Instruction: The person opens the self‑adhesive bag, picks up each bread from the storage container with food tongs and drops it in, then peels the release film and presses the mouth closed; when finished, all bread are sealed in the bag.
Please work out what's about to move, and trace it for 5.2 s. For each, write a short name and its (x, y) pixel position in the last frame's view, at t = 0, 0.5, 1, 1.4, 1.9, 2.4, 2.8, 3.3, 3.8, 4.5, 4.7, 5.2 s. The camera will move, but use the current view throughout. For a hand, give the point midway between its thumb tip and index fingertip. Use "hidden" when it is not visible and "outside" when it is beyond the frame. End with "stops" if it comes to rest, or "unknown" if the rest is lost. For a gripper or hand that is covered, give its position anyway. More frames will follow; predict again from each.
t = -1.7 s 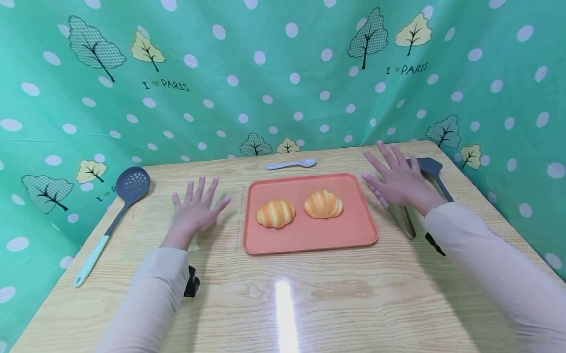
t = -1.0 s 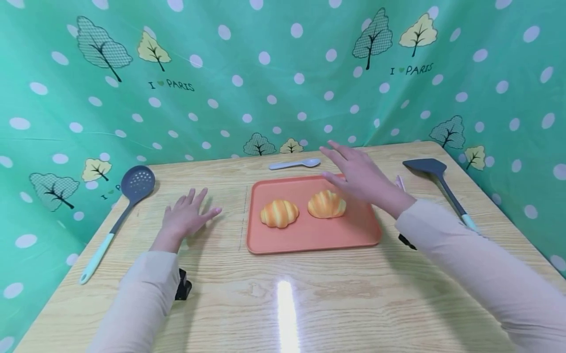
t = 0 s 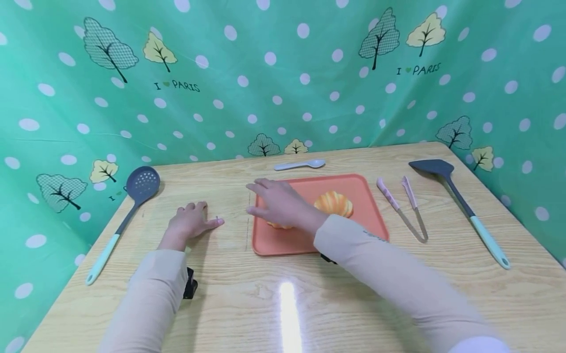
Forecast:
right hand: (243, 197) (235, 206) (232, 213) (238, 221) stops

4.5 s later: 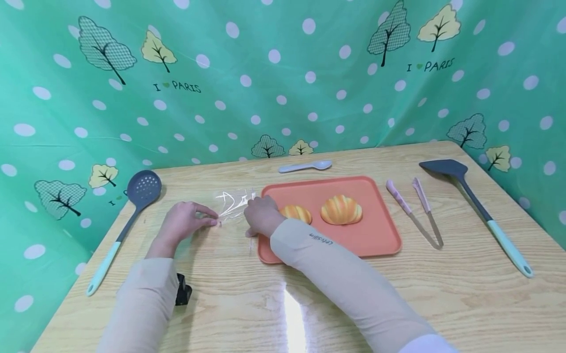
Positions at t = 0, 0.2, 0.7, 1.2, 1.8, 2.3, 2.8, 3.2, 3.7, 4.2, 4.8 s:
left hand: (212, 221) (209, 218) (203, 212) (197, 204) (194, 198) (195, 201) stops
right hand: (246, 229) (246, 229) (245, 228) (246, 228) (246, 229) (245, 231) (240, 225) (239, 213) (265, 195) (303, 186) (362, 175)

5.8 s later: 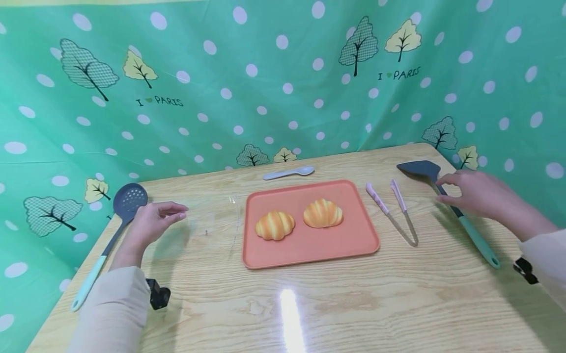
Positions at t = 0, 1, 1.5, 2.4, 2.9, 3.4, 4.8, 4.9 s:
pink-tipped food tongs: (396, 212) (396, 212) (397, 211) (397, 211) (399, 194) (395, 184) (356, 197) (355, 197)
right hand: (439, 193) (406, 207) (394, 216) (394, 213) (397, 196) (394, 187) (349, 203) (349, 203)

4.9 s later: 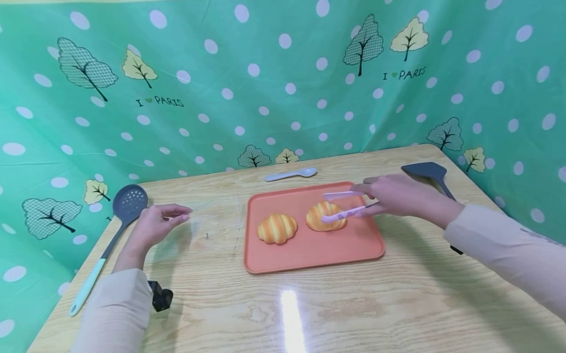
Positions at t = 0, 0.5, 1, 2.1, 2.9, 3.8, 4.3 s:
pink-tipped food tongs: (361, 202) (360, 204) (359, 205) (350, 196) (285, 194) (235, 210) (219, 214)
striped croissant bread: (326, 217) (326, 217) (326, 217) (317, 204) (256, 203) (210, 221) (194, 226)
left hand: (184, 215) (186, 213) (185, 213) (185, 213) (184, 209) (180, 206) (178, 204)
right hand: (353, 207) (352, 209) (351, 209) (343, 200) (277, 199) (228, 214) (211, 217)

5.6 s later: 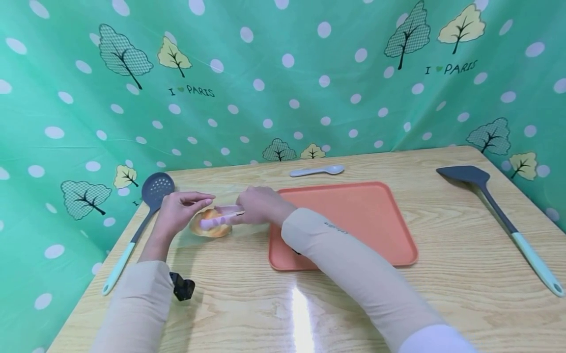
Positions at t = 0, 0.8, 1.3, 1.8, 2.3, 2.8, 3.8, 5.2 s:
pink-tipped food tongs: (234, 214) (245, 210) (262, 205) (284, 204) (305, 202) (332, 199) (378, 217) (341, 214)
right hand: (231, 220) (237, 215) (256, 211) (276, 209) (298, 206) (326, 204) (371, 220) (334, 219)

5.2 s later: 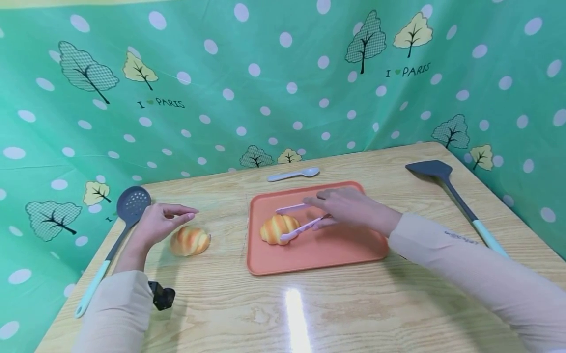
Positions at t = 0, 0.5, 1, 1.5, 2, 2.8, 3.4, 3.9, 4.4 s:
pink-tipped food tongs: (313, 215) (312, 215) (311, 217) (311, 219) (310, 221) (275, 208) (253, 213) (244, 213) (248, 216)
striped croissant bread: (279, 229) (279, 229) (279, 230) (279, 230) (278, 229) (246, 215) (226, 221) (217, 220) (220, 225)
right hand: (307, 220) (305, 219) (304, 219) (303, 223) (300, 225) (265, 211) (243, 217) (235, 215) (239, 221)

